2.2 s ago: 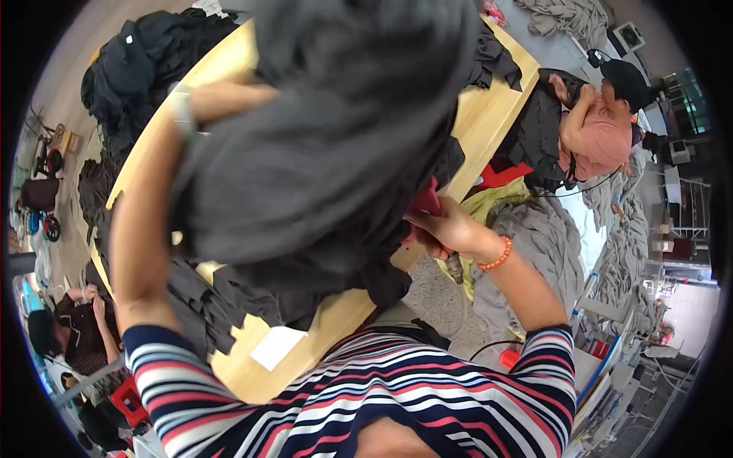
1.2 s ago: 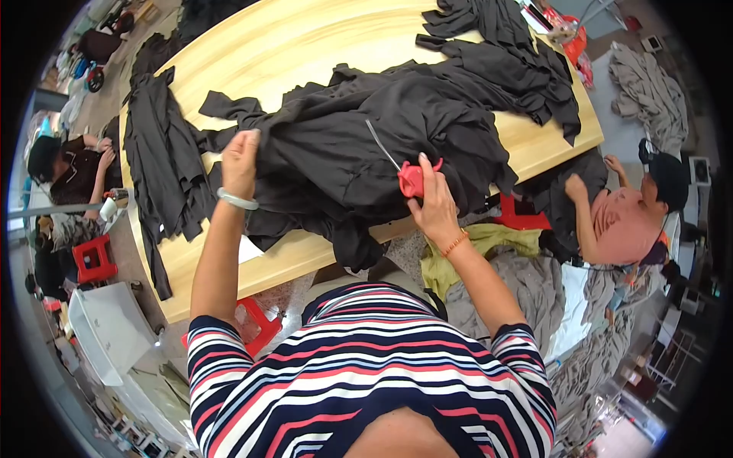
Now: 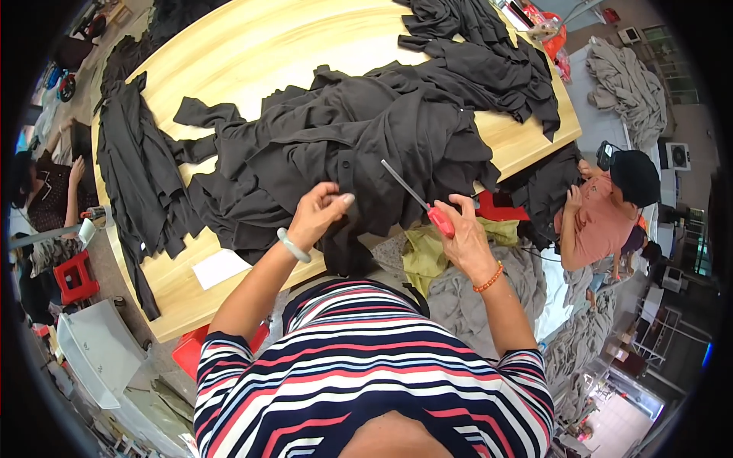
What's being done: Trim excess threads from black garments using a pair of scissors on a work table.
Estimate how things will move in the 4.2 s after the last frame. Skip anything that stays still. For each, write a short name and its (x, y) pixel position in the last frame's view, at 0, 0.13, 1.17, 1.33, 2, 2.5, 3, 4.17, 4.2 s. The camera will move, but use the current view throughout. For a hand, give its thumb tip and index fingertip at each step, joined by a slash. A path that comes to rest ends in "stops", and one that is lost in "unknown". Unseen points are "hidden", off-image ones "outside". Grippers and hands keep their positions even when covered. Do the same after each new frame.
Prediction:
red-handled air blow gun: (438, 218) (449, 216) (436, 223) (432, 209) (386, 191) (426, 240) hidden (510, 128) (507, 131)
black buttoned garment: (384, 166) (385, 162) (390, 161) (391, 156) (393, 152) (385, 166) (464, 142) (485, 93) (485, 93)
black buttoned garment: hidden hidden hidden hidden hidden hidden (339, 159) (391, 180) (396, 182)
left hand: (350, 200)/(345, 189) (360, 178)/(353, 164) (327, 156)/(323, 149) (334, 126)/(335, 131) (331, 155)/(338, 162) (328, 161)/(335, 167) (475, 254)/(494, 234) (360, 224)/(333, 197) (357, 220)/(332, 196)
right hand: (440, 228)/(439, 202) (452, 226)/(448, 202) (437, 233)/(431, 211) (431, 222)/(426, 198) (405, 205)/(403, 189) (436, 252)/(430, 237) (525, 150)/(525, 140) (495, 125)/(492, 136) (491, 135)/(490, 143)

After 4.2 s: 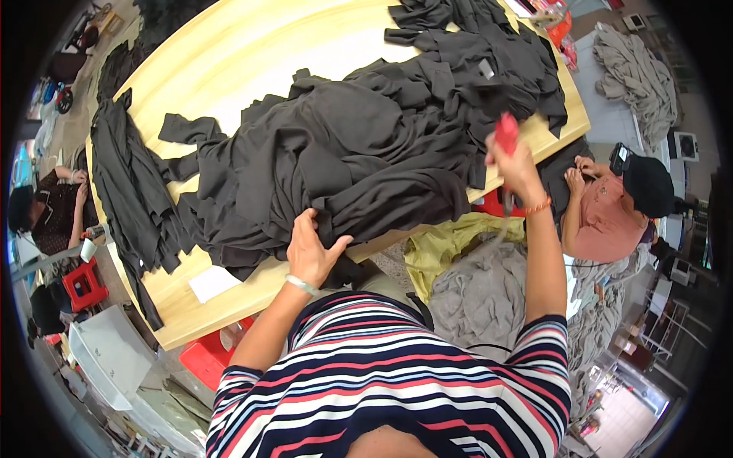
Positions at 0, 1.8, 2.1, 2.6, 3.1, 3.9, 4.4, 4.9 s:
red-handled air blow gun: (506, 132) (435, 229) (415, 255) (403, 243) (361, 281) (433, 177) (470, 120) (431, 176)
black buttoned garment: (384, 192) (367, 186) (382, 173) (353, 176) (335, 199) (569, 101) (505, 94) (505, 94)
black buttoned garment: hidden hidden hidden hidden hidden (315, 184) (321, 190) (305, 243)
left hand: (342, 236)/(314, 212) (319, 181)/(323, 185) (316, 144)/(328, 143) (301, 209)/(297, 166) (270, 201)/(274, 191) (498, 227)/(502, 206) (224, 220)/(207, 204) (246, 269)/(239, 252)
right hand: (487, 137)/(487, 145) (430, 243)/(424, 221) (427, 265)/(425, 251) (404, 261)/(405, 239) (366, 295)/(361, 274) (564, 92)/(560, 96) (449, 143)/(447, 123) (427, 195)/(420, 175)

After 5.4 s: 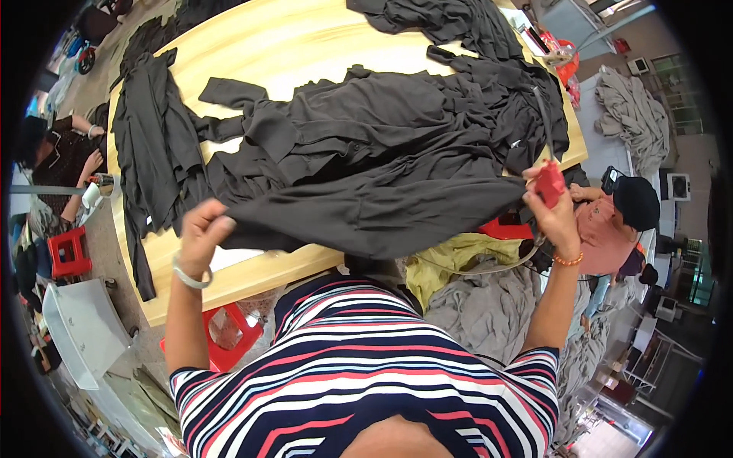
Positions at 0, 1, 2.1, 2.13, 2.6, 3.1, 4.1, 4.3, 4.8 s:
red-handled air blow gun: (550, 181) (387, 192) (410, 244) (416, 241) (509, 163) (560, 115) (401, 216) (396, 230) (373, 242)
black buttoned garment: (378, 212) (379, 140) (380, 136) (385, 136) (431, 206) (526, 100) (514, 122) stops
black buttoned garment: hidden hidden hidden hidden hidden (425, 114) (363, 130) (363, 138) (352, 139)
left hand: (233, 217)/(229, 219) (328, 180)/(335, 151) (349, 126)/(361, 136) (351, 126)/(362, 137) (425, 338)/(436, 315) (481, 193)/(492, 173) (332, 159)/(330, 157) (319, 188)/(315, 178) (306, 166)/(304, 173)
right hand: (526, 192)/(527, 173) (392, 210)/(398, 194) (417, 257)/(422, 242) (418, 256)/(423, 241) (447, 195)/(453, 157) (556, 106)/(558, 112) (406, 231)/(399, 208) (401, 241)/(395, 215) (381, 253)/(375, 227)

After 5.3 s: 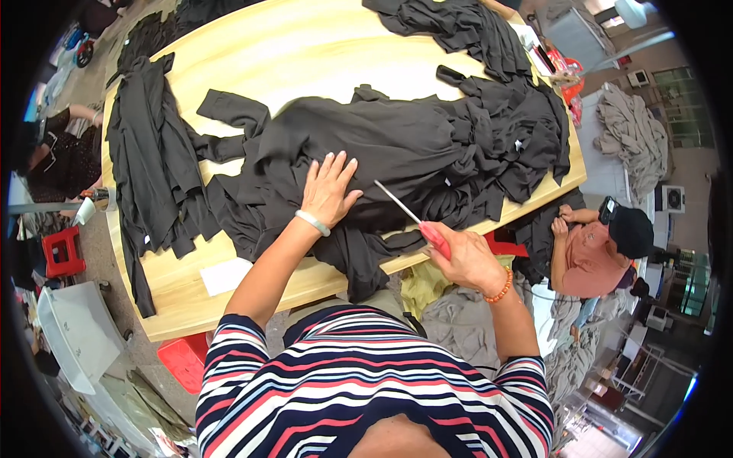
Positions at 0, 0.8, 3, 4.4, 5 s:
red-handled air blow gun: (433, 237) (423, 209) (343, 167) (380, 248) (389, 240)
black buttoned garment: (355, 155) (350, 152) (104, 197) (152, 157) (152, 157)
black buttoned garment: hidden hidden (287, 182) (339, 191) (337, 183)
left hand: (357, 191)/(355, 160) (265, 142)/(230, 124) unknown
right hand: (430, 252)/(426, 226) (422, 223)/(413, 196) (329, 179)/(329, 173) (382, 256)/(381, 235) (388, 253)/(387, 234)

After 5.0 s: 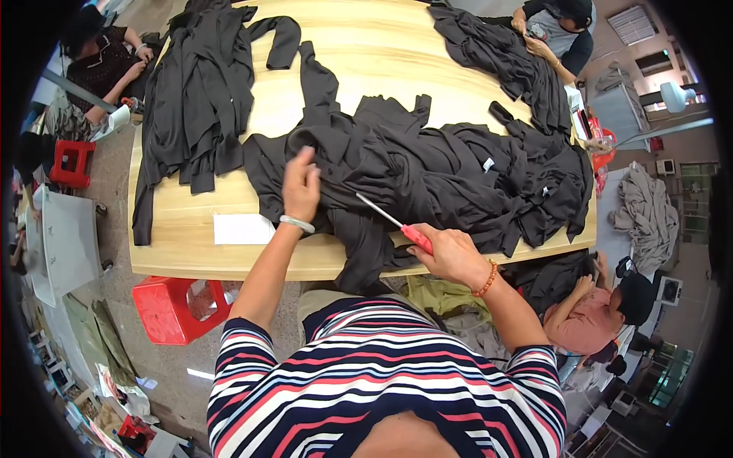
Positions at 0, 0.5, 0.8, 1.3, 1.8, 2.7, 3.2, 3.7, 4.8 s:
red-handled air blow gun: (415, 237) (369, 217) (351, 221) (422, 227) (399, 225) (419, 253) (434, 255) (426, 223) (421, 195)
black buttoned garment: (378, 172) (364, 174) (360, 179) (374, 185) (366, 187) (346, 209) (348, 210) (200, 249) (195, 117)
left hand: (314, 171)/(305, 152) (279, 135)/(282, 132) (276, 151)/(274, 143) (358, 166)/(350, 162) (333, 177)/(335, 176) (288, 221)/(282, 214) (287, 199)/(281, 192) (69, 299)/(36, 298) (279, 134)/(279, 134)
right hand: (411, 249)/(413, 231) (371, 232)/(375, 215) (359, 236)/(362, 221) (417, 240)/(420, 223) (401, 239)/(401, 217) (412, 267)/(420, 256) (426, 268)/(432, 260) (412, 236)/(405, 213) (406, 200)/(408, 188)

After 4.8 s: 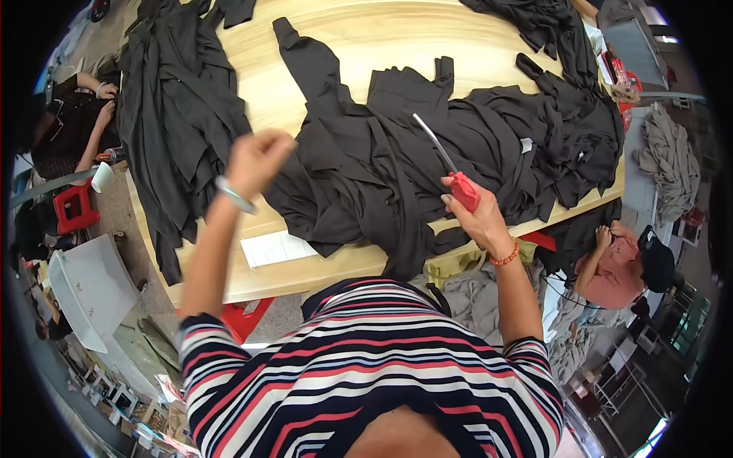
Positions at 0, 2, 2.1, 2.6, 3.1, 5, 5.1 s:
red-handled air blow gun: (463, 190) (430, 245) (432, 245) (433, 253) (427, 257) (385, 201) (388, 198)
black buttoned garment: (349, 177) (348, 191) (350, 191) (354, 185) (352, 186) (279, 258) (204, 297)
left hand: (288, 142)/(288, 141) (349, 208)/(336, 190) (350, 204)/(338, 186) (350, 182)/(348, 179) (335, 185)/(335, 183) (161, 265)/(133, 238) (124, 346)/(88, 328)
right hand: (448, 198)/(447, 182) (427, 260)/(429, 243) (428, 258)/(431, 241) (437, 266)/(444, 250) (433, 268)/(440, 252) (376, 222)/(370, 209) (382, 216)/(374, 204)

